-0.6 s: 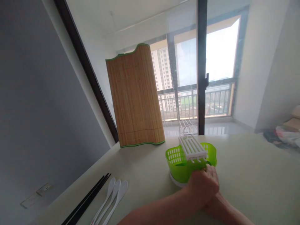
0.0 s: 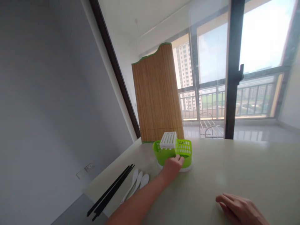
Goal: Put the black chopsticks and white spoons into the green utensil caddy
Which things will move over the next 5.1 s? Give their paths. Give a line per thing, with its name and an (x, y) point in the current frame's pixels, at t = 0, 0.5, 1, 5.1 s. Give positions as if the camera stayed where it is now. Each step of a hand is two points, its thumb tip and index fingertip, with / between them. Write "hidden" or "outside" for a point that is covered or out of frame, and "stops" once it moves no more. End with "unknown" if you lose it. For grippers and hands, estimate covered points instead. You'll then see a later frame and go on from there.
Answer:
green utensil caddy: (172, 153) (143, 146) (141, 145) (140, 144)
white spoon: (131, 186) (131, 186) (131, 186) (236, 210)
white spoon: (135, 187) (135, 187) (135, 187) (239, 217)
white spoon: (142, 184) (142, 184) (142, 184) (246, 222)
left hand: (179, 161)/(181, 163) (142, 154)/(145, 152) (142, 153)/(144, 149) unknown

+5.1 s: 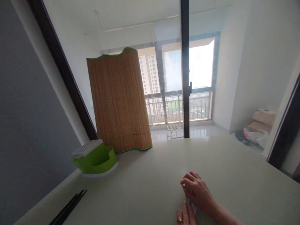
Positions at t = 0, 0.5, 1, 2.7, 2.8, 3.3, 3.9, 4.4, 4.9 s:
green utensil caddy: (95, 161) (95, 161) (95, 161) (95, 161) (95, 161) (94, 160) (111, 162) (156, 161) (165, 161)
pair of black chopsticks: (65, 209) (65, 209) (65, 209) (160, 221) (159, 219) stops
pair of black chopsticks: (68, 209) (68, 209) (68, 209) (160, 222) stops
pair of black chopsticks: (71, 209) (71, 209) (71, 209) (162, 222) stops
white spoon: (188, 201) (190, 209) (186, 221) stops
white spoon: (192, 205) (194, 211) outside stops
white spoon: (195, 208) (198, 213) outside stops
right hand: (184, 185)/(181, 187) (182, 190)/(180, 189) (183, 190)/(180, 190) (181, 197)/(176, 192) (181, 198)/(176, 194) (181, 200)/(176, 198) (181, 197)/(177, 198) (182, 196)/(179, 199) (184, 199)/(177, 192)

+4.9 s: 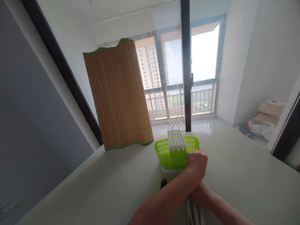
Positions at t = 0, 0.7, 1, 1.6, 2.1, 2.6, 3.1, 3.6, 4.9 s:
green utensil caddy: (165, 154) (177, 154) stops
pair of black chopsticks: (162, 184) (162, 184) (160, 211) (148, 177) (146, 167) (134, 161) (166, 178) (174, 170) (167, 139)
right hand: (183, 188)/(177, 182) (178, 192)/(174, 189) (177, 194)/(173, 192) (179, 190)/(175, 190) (180, 188)/(175, 188) (180, 187)/(176, 189) (174, 204)/(172, 185) (176, 188)/(177, 191) (177, 190)/(176, 193)

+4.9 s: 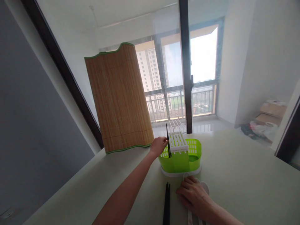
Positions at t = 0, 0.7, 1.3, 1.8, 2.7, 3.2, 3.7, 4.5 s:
pair of black chopsticks: (166, 205) (166, 205) (165, 219) (150, 219) (153, 181) (169, 186) (154, 165) (167, 140)
left hand: (168, 141)/(168, 142) (158, 168)/(159, 167) (167, 193)/(164, 191) (157, 189)/(160, 192) (149, 174)/(147, 166) (168, 181)/(169, 179) (154, 166)/(155, 162) (167, 137)/(167, 138)
right hand: (180, 195)/(179, 198) (176, 213)/(169, 203) (176, 212)/(178, 212) (178, 210)/(179, 212) (177, 211)/(174, 204) (175, 207)/(175, 203) (178, 206)/(173, 200) (176, 206)/(178, 208)

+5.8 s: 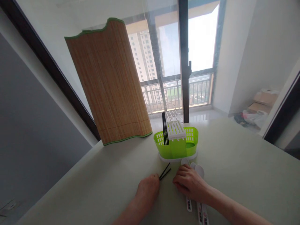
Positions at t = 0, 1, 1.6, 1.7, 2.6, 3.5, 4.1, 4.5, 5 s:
pair of black chopsticks: (161, 176) (171, 170) (173, 174) (173, 177) (156, 126) (162, 130) stops
white spoon: (187, 187) (187, 187) (187, 187) (187, 187) (187, 187) (187, 187) (184, 188) (176, 188) (170, 175)
left hand: (153, 185)/(157, 184) (173, 177)/(176, 175) (176, 177)/(174, 175) (177, 181)/(176, 178) (158, 124)/(156, 125) (157, 130)/(156, 126) (177, 169)/(176, 162) (171, 164)/(171, 168) (163, 166)/(165, 164)
right hand: (176, 184)/(175, 186) (174, 190)/(174, 190) (176, 188)/(173, 188) (176, 187)/(173, 188) (177, 184)/(174, 185) (180, 173)/(180, 176) (185, 167)/(182, 164) (182, 171)/(177, 166) (179, 177)/(174, 173)

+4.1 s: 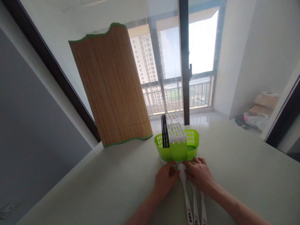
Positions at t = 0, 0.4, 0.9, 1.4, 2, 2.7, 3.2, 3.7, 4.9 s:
white spoon: (186, 192) (177, 191) (170, 178) (145, 130) (159, 136) stops
white spoon: (195, 197) (195, 197) (195, 197) (195, 197) (195, 197) (195, 197) (186, 193) (160, 158) (159, 136)
left hand: (178, 172)/(177, 164) (172, 166)/(172, 171) (164, 169)/(166, 167) (135, 123)/(134, 122) (159, 131)/(157, 133) (170, 166)/(172, 164) (184, 178)/(185, 177) (157, 154)/(157, 155) (159, 146)/(158, 144)
right hand: (187, 170)/(184, 166) (183, 175)/(178, 168) (180, 180)/(175, 176) (180, 180)/(176, 177) (180, 179)/(177, 179) (190, 172)/(189, 172) (186, 164)/(183, 163) (188, 169)/(183, 167) (189, 163)/(190, 169)

